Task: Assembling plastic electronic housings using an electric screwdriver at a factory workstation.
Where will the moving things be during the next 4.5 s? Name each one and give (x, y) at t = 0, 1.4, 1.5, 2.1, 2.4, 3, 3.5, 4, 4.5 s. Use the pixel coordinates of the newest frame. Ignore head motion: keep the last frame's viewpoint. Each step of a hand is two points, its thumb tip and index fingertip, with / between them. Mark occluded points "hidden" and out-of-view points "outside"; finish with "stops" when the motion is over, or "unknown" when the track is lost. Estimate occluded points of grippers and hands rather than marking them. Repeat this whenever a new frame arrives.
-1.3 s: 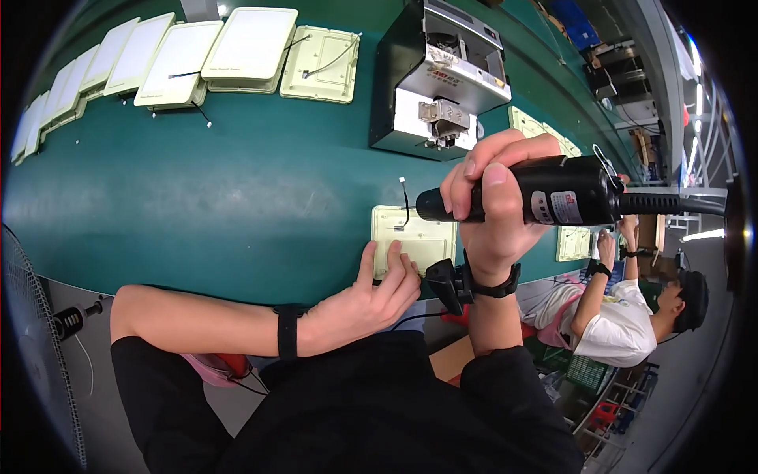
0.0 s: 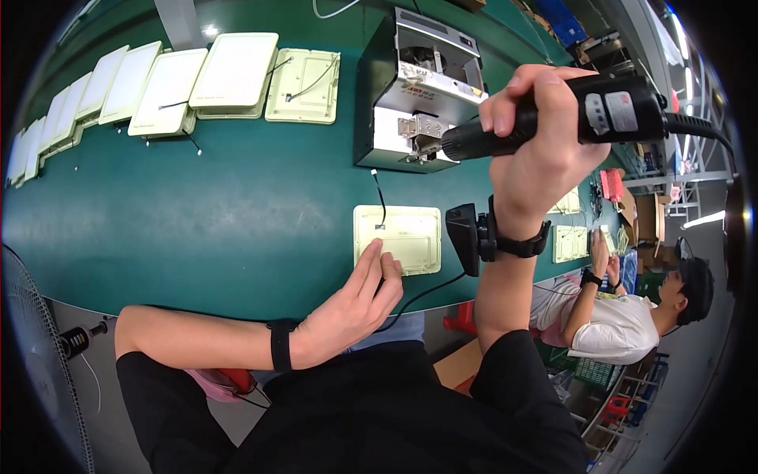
black electric screwdriver: (557, 120) (559, 133) (546, 160) (544, 220) (540, 237) (541, 249) (532, 236) (576, 196) (499, 211)
pale yellow plastic housing with wire: (397, 239) (392, 229) (387, 228) (388, 229) (389, 230) (388, 229) (387, 229) (392, 224) (394, 222)
right hand: (545, 69)/(542, 72) (545, 82)/(546, 78) (545, 120)/(545, 115) (545, 192)/(547, 186) (543, 212)/(551, 203) (548, 229)/(553, 215) (530, 212)/(532, 206) (593, 146)/(589, 148) (518, 162)/(524, 149)

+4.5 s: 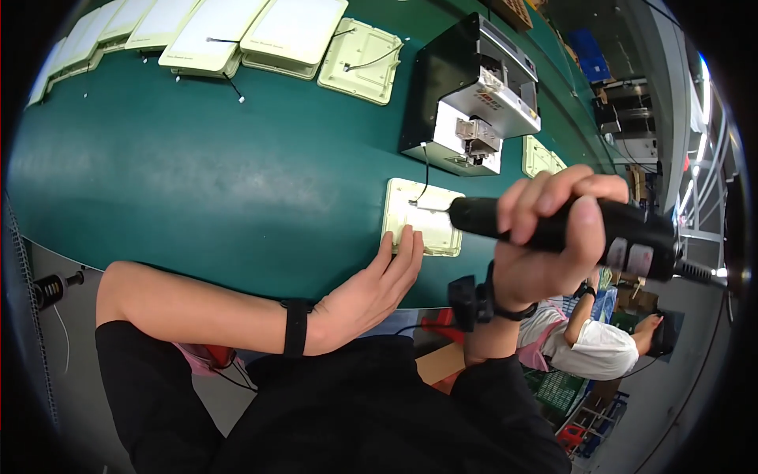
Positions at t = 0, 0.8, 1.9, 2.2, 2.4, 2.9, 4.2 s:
black electric screwdriver: (563, 230) (516, 221) (566, 304) (552, 289) (551, 285) (613, 187) (536, 273)
left hand: (389, 284)/(409, 247) (388, 290)/(405, 252) (402, 244)/(428, 190) (395, 247)/(428, 193) (393, 245)/(426, 191) stops
right hand: (589, 195)/(590, 184) (501, 188)/(508, 180) (575, 293)/(578, 274) (559, 275)/(558, 265) (559, 270)/(555, 265) (642, 152)/(624, 151) (520, 256)/(525, 242)

